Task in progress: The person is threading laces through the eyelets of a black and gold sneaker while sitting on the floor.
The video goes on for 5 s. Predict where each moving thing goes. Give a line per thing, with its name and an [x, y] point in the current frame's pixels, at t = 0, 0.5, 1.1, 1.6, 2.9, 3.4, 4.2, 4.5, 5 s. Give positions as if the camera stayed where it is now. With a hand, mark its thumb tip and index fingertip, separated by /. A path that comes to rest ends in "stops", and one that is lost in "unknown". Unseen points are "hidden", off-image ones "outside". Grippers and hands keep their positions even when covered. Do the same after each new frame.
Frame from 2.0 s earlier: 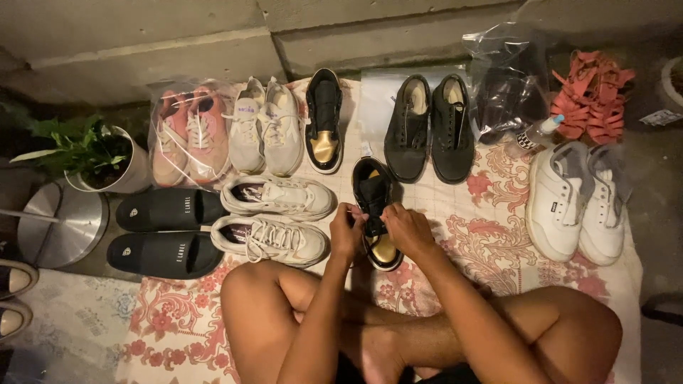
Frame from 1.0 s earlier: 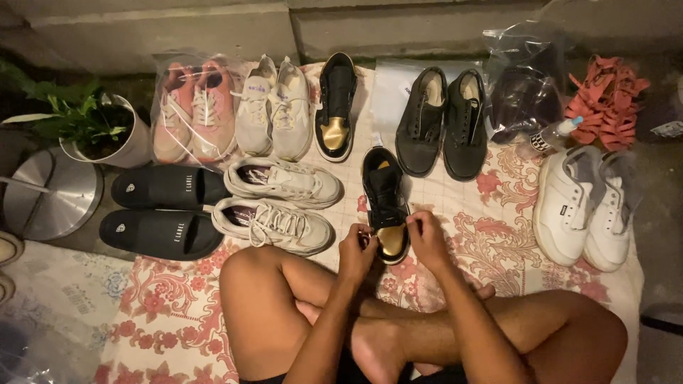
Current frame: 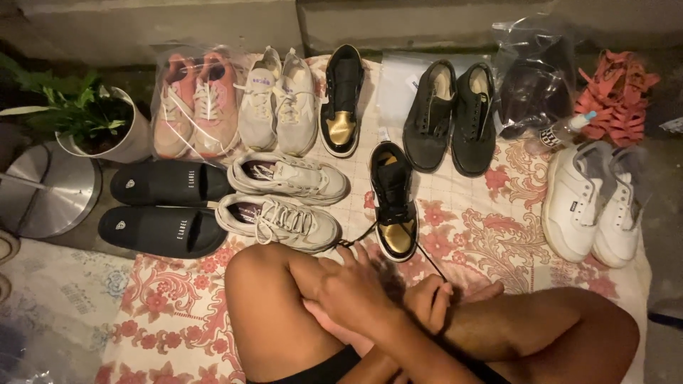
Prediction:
black and gold sneaker: [394, 201] [394, 201] [391, 201] [395, 199] [398, 224] [397, 218] [400, 206] stops
black shoelace: [395, 220] [380, 226] [423, 258] [428, 255] [417, 293] [417, 293] [417, 293] [417, 293] [427, 264]
left hand: [447, 290]/[446, 296] [472, 322]/[481, 303] [387, 210]/[369, 200] [380, 212]/[373, 212] [374, 221]/[375, 230] [365, 214]/[368, 222] [370, 217]/[373, 225] [376, 215]/[378, 223] [391, 231]/[382, 218]
right hand: [310, 300]/[324, 284] [409, 246]/[404, 233] [415, 201]/[412, 199] [413, 199]/[414, 198] [420, 208]/[416, 212] [424, 202]/[419, 208] [425, 197]/[419, 200] [423, 201]/[419, 205] [431, 206]/[433, 215]

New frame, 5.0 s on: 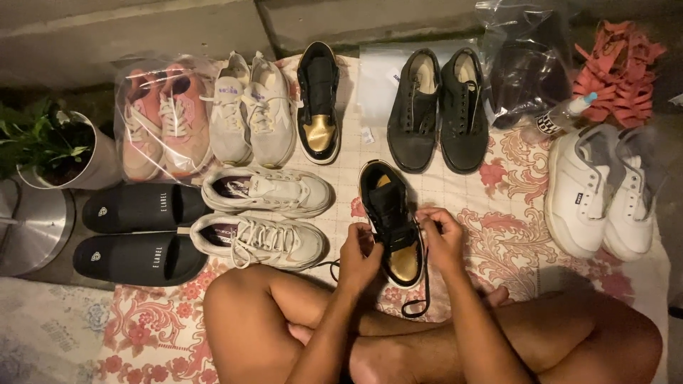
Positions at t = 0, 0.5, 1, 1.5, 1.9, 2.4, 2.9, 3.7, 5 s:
black shoelace: [423, 277] [424, 275] [410, 274] [429, 264] [444, 266] [493, 256] [482, 257] [336, 241] [345, 236]
left hand: [380, 244]/[371, 230] [393, 240]/[394, 230] [391, 268]/[391, 251] [392, 291]/[395, 282] [395, 294]/[398, 284] [398, 251]/[398, 231] [404, 271]/[405, 263] [288, 238]/[283, 265] [301, 228]/[299, 244]
right hand: [422, 215]/[424, 225] [417, 234]/[416, 240] [436, 293]/[436, 299] [489, 253]/[494, 259] [505, 254]/[507, 254] [639, 282]/[636, 280] [596, 264]/[585, 261] [386, 232]/[385, 239] [433, 212]/[432, 213]

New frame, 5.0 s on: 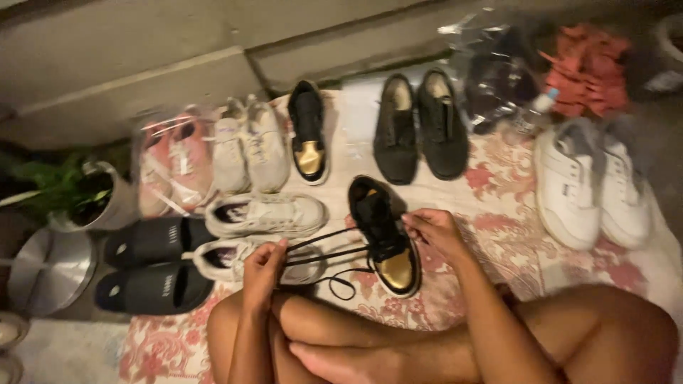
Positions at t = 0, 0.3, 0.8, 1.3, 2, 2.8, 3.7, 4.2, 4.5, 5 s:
black and gold sneaker: [384, 237] [384, 237] [366, 239] [366, 230] stops
black shoelace: [329, 250] [343, 257] [312, 265] [315, 254] [378, 236] [368, 237] [364, 236] [382, 230] [395, 233] [404, 235]
left hand: [285, 244]/[284, 259] [324, 260]/[317, 241] [365, 246]/[366, 243] [366, 237]/[366, 236] [369, 240]/[368, 242] [357, 253]/[357, 257] [362, 232]/[363, 219] [386, 248]/[380, 229] [396, 262]/[394, 263] [382, 232]/[372, 220]
right hand: [406, 219]/[406, 220] [391, 243]/[387, 241] [380, 240]/[378, 236] [381, 227]/[379, 225] [392, 215]/[393, 217] [384, 225]/[382, 205] [367, 234]/[362, 229] [381, 219]/[384, 214] [395, 210]/[397, 207] [394, 210]/[400, 202]

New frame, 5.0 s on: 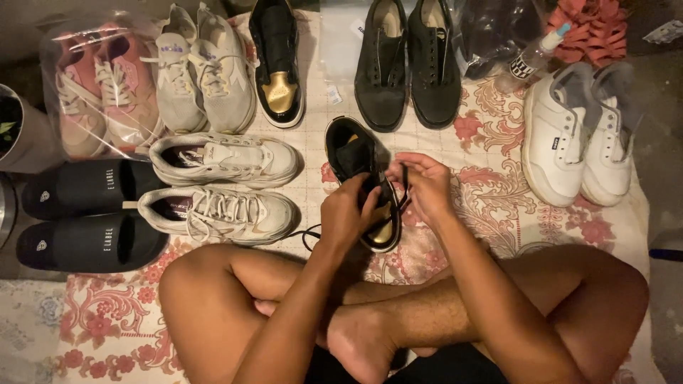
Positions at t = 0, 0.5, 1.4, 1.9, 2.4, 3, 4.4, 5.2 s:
black and gold sneaker: [363, 183] [360, 184] [361, 180] [353, 182] [347, 183] stops
black shoelace: [401, 194] [404, 195] [394, 199] [393, 199] [387, 196] [371, 189] [393, 205] [392, 203]
left hand: [378, 191]/[367, 176] [374, 188]/[367, 182] [369, 170]/[339, 161] [368, 178]/[309, 147] [355, 178]/[305, 147] [355, 175]/[334, 138] [367, 183]/[367, 171] [367, 184]/[365, 175]
right hand: [393, 166]/[400, 156] [401, 160]/[404, 148] [386, 170]/[387, 161] [379, 174]/[379, 163] [381, 173]/[380, 167] [372, 176]/[371, 177] [382, 179]/[383, 164] [374, 178]/[377, 167]

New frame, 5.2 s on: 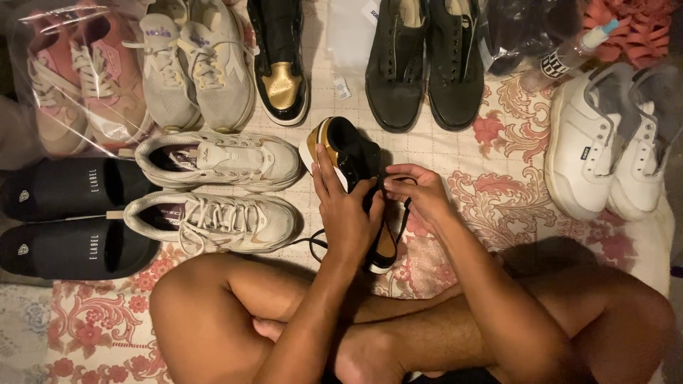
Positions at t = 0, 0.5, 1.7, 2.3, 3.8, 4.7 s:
black and gold sneaker: [355, 190] [354, 191] [360, 179] stops
black shoelace: [403, 211] [404, 213] [391, 231] [420, 216] [428, 179] [372, 193]
left hand: [378, 193]/[375, 183] [373, 190]/[369, 187] [357, 176]/[357, 180] [359, 175]/[358, 178] [347, 189]/[339, 167] [332, 157]/[322, 154]
right hand: [385, 183]/[388, 170] [383, 183]/[386, 176] [377, 193]/[379, 166] [440, 191]/[427, 167] [493, 155]/[476, 142] [369, 172]/[386, 148]

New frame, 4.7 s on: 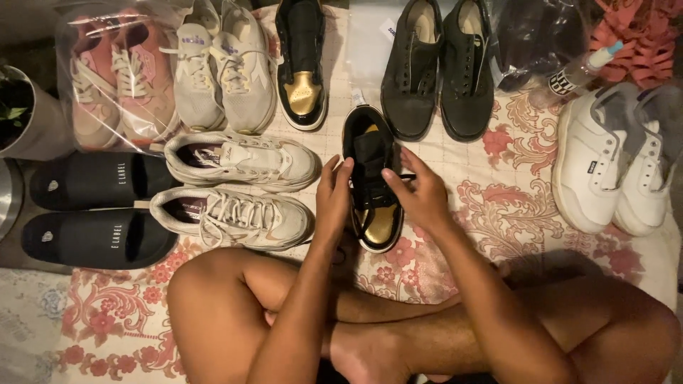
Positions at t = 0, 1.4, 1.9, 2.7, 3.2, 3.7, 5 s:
black and gold sneaker: [371, 177] [385, 186] [385, 187] [382, 186] [377, 189] [386, 184] [392, 183]
black shoelace: [384, 194] [399, 194] [393, 185] [366, 204] [374, 196] [386, 192] [423, 190]
left hand: [349, 157]/[337, 156] [387, 177]/[333, 151] [384, 181]/[332, 152] [391, 172]/[332, 146] [380, 182]/[340, 152] [375, 183]/[355, 166] [393, 181]/[389, 180]
right hand: [383, 173]/[399, 152] [415, 164]/[404, 161] [403, 179]/[404, 156] [381, 197]/[381, 171] [412, 176]/[407, 158] [415, 176]/[408, 165] [439, 171]/[436, 155]

